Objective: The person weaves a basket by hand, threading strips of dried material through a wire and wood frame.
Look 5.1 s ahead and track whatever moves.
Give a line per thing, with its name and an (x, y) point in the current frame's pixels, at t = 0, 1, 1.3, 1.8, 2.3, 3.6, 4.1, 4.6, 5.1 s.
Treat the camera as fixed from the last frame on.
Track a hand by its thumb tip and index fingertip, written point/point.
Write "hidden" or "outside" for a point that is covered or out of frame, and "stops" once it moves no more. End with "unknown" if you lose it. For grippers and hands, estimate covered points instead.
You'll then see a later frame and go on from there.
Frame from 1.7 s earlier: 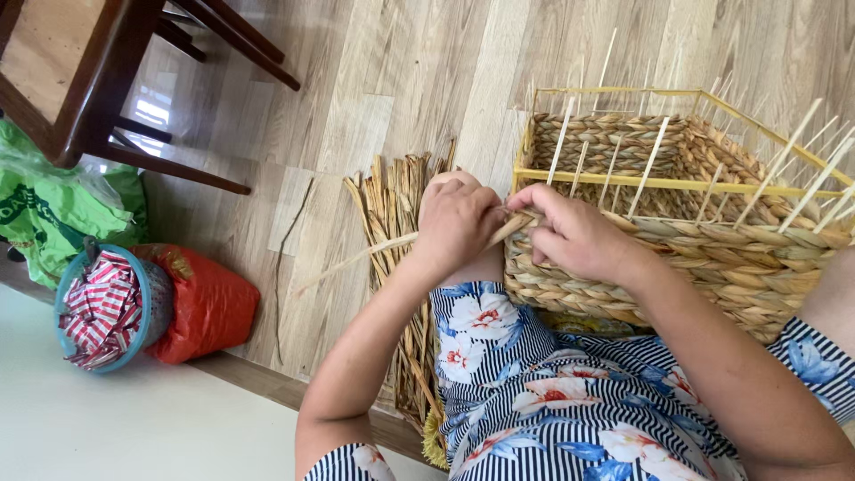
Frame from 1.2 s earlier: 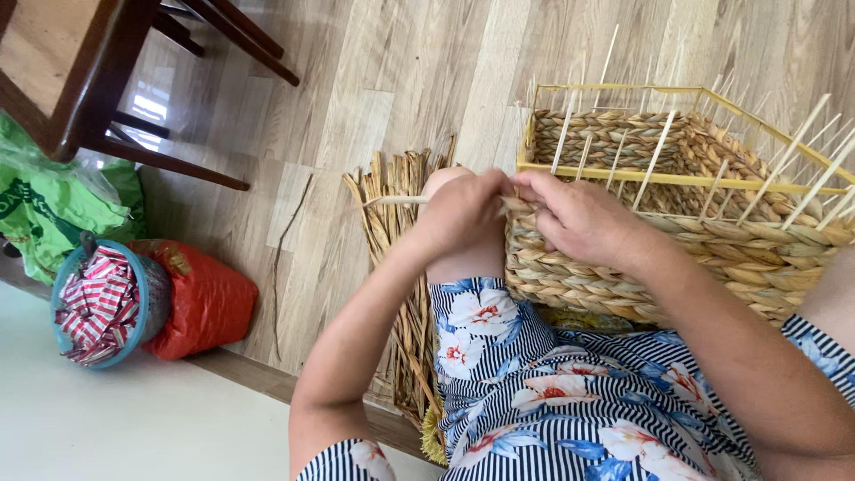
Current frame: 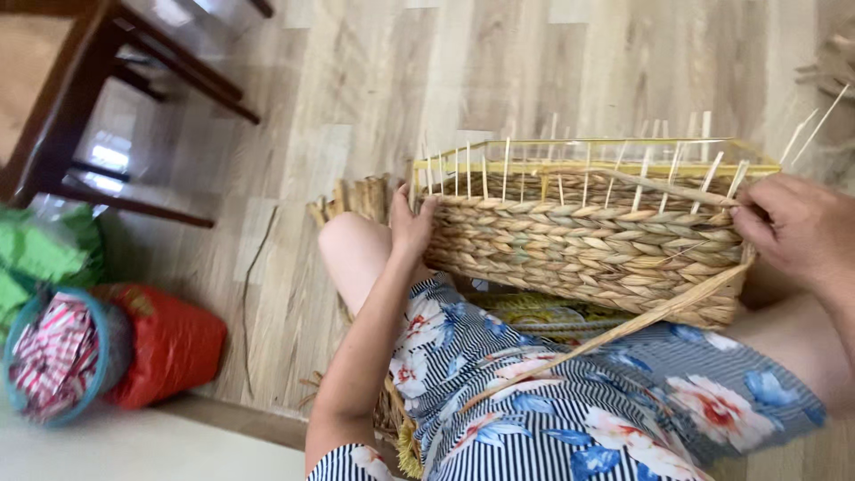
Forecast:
woven basket with yellow wire frame: (588, 234) (563, 222) (558, 219) (564, 217) stops
short pale dried strip: (661, 187) (695, 183) (703, 208) (697, 217) hidden hidden hidden (610, 320) (631, 266)
long tan dried strip: (615, 331) (597, 330) (592, 326) (609, 316) (545, 260) (499, 237) (601, 163) (542, 156) (506, 212)
left hand: (429, 197)/(410, 184) (687, 231)/(696, 210) (718, 243)/(712, 232) (676, 231)/(673, 220) (678, 248)/(682, 238) (650, 232)/(648, 227) (657, 246)/(677, 230) (681, 252)/(682, 239) (639, 236)/(636, 215)
right hand: (731, 206)/(745, 208) (738, 221)/(745, 214) (723, 230)/(728, 223) (719, 215)/(716, 200) (713, 209)/(704, 200) (766, 180)/(768, 179) (687, 216)/(691, 213) (685, 213)/(690, 198) (686, 208)/(684, 196)

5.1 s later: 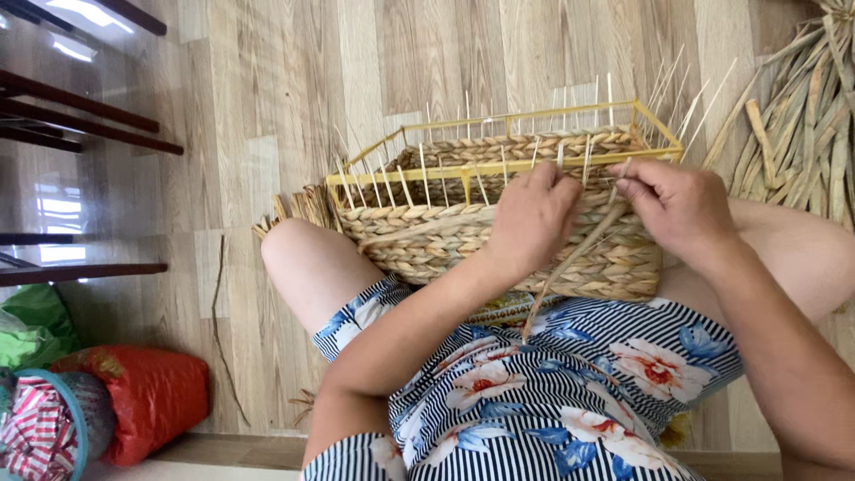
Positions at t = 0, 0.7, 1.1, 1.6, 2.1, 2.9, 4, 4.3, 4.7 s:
woven basket with yellow wire frame: (500, 211) (509, 213) (515, 211) (541, 216) (553, 201) (529, 206) (528, 205) (552, 206) (552, 206)
short pale dried strip: (577, 254) (548, 172) (581, 165) (569, 210) hidden hidden hidden hidden hidden
long tan dried strip: (438, 226) (433, 234) (415, 291) (563, 245) (555, 258) (532, 265) stops
long golden dried strip: hidden hidden hidden hidden hidden hidden (296, 275) (239, 213) (500, 262)
left hand: (578, 224)/(572, 204) (572, 211)/(580, 195) (598, 223)/(590, 207) (523, 228)/(522, 213) (271, 247)/(269, 234) (365, 337)/(362, 339) (334, 305)/(344, 310) (291, 273)/(285, 262) (432, 300)/(442, 277)
right hand: (620, 186)/(616, 174) (592, 195)/(603, 193) (614, 199)/(619, 194) (612, 193)/(613, 187) (552, 204)/(554, 202) (404, 264)/(401, 257) (437, 269)/(425, 254) (530, 248)/(522, 221) (568, 238)/(564, 235)

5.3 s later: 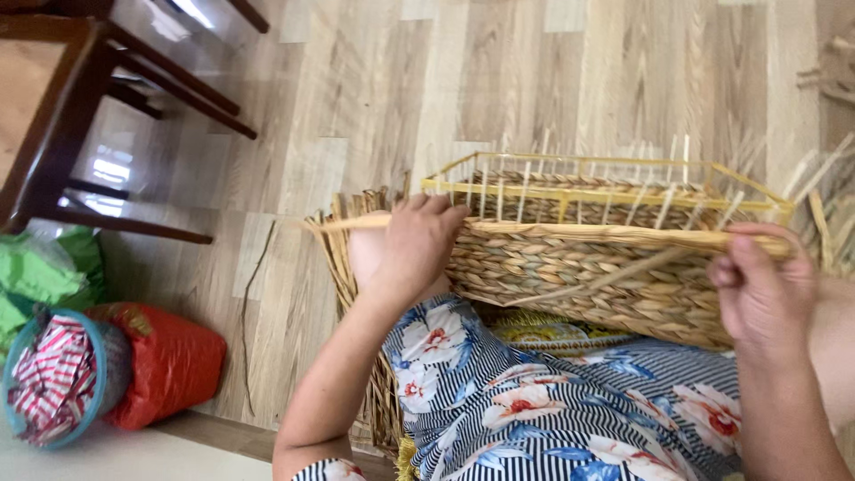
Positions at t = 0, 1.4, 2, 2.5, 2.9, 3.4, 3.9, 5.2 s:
woven basket with yellow wire frame: (601, 251) (563, 244) (556, 237) (558, 238) (555, 236) (560, 233) (560, 237) (571, 244)
long tan dried strip: (601, 282) (601, 282) (601, 282) (601, 282) (462, 242) (543, 188) (512, 203) (595, 241)
long golden dried strip: (574, 232) (490, 239) (488, 234) (484, 237) (497, 239) (482, 233) (445, 274) (516, 191)
left hand: (440, 247)/(461, 226) (632, 237)/(637, 225) (648, 232)/(638, 222) (633, 230)/(633, 220) (604, 214)/(602, 207) (598, 244)/(610, 226) (628, 246)/(622, 244) (558, 259)/(568, 241)
right hand: (744, 239)/(746, 246) (660, 259)/(656, 256) (655, 221)/(655, 215) (646, 234)/(645, 221) (652, 227)/(656, 220) (622, 230)/(631, 225) (623, 230)/(632, 229) (615, 228)/(627, 226)

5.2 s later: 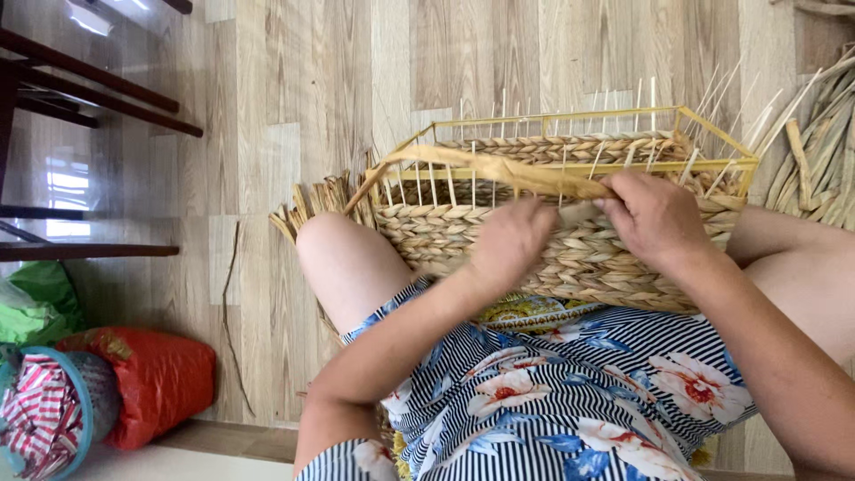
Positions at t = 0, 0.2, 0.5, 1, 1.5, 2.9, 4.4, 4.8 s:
long tan dried strip: (577, 211) (572, 244) (559, 254) (537, 269) hidden hidden hidden hidden
long golden dried strip: (488, 166) (485, 186) (491, 164) (423, 226) (409, 223) (402, 248) (455, 170) (432, 213)
left hand: (537, 237)/(547, 216) (565, 208)/(562, 198) (587, 224)/(587, 221) (543, 208)/(537, 206) (549, 221)/(550, 199) (537, 213)/(531, 181) (528, 195)/(524, 192) (543, 227)/(538, 216)
right hand: (596, 197)/(608, 194) (604, 203)/(604, 193) (609, 193)/(618, 177) (587, 185)/(579, 184) (582, 193)/(577, 184) (564, 216)/(555, 199) (551, 202)/(562, 195) (534, 201)/(541, 200)

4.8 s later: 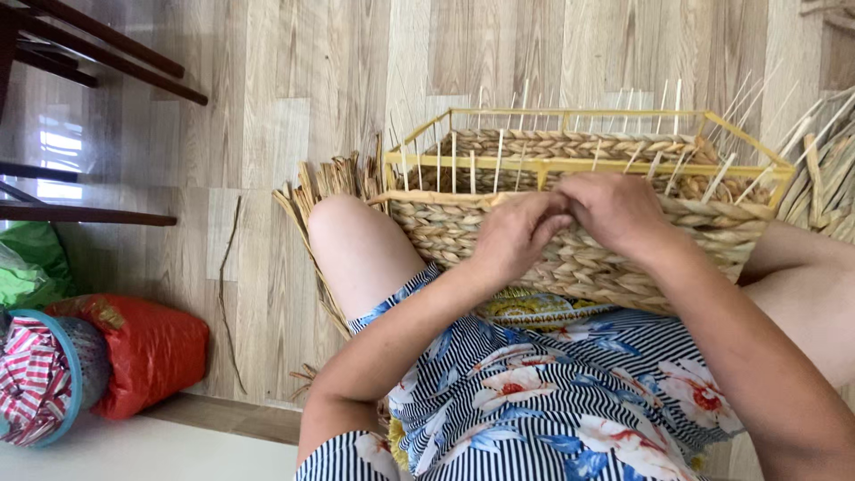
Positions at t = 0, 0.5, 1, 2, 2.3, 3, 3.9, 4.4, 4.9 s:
long golden dried strip: (454, 199) (430, 214) (434, 209) (423, 210) (418, 213) (429, 217) (430, 229) (436, 233) (506, 233)
left hand: (568, 221)/(563, 210) (552, 213)/(532, 190) (550, 194)/(539, 198) (539, 193)/(540, 187) (515, 189)/(513, 183) (531, 172)/(536, 166) (527, 188)/(521, 191) (509, 196)/(507, 198) (462, 194)/(453, 183)
right hand: (558, 195)/(565, 195) (568, 180)/(570, 182) (565, 182)/(567, 177) (565, 189)/(569, 173) (536, 200)/(551, 196) (554, 185)/(566, 207) (554, 205)/(548, 177) (550, 203)/(544, 183) (543, 194)/(539, 188)

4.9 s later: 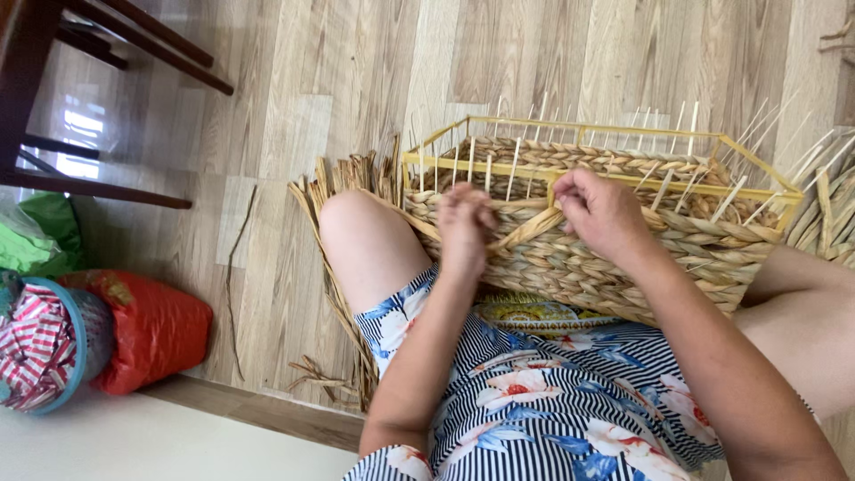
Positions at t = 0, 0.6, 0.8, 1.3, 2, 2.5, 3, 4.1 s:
woven basket with yellow wire frame: (594, 224) (603, 212) (610, 222) (605, 220) (616, 223) (609, 223) (596, 225) (601, 217)
long golden dried strip: (521, 234) (532, 256) (548, 271) (545, 257) (550, 255) (546, 254) (464, 276) (484, 170)
left hand: (479, 194)/(471, 183) (439, 241)/(431, 238) (447, 253)/(443, 247) (458, 259)/(436, 231) (470, 261)/(439, 228) (464, 251)/(432, 225) (555, 265)/(549, 243) (559, 205)/(548, 209)
right hand: (561, 198)/(557, 192) (589, 191)/(588, 188) (607, 193)/(606, 191) (604, 185)/(602, 183) (610, 187)/(610, 184) (603, 184)/(603, 181) (583, 201)/(573, 191) (574, 211)/(579, 206)

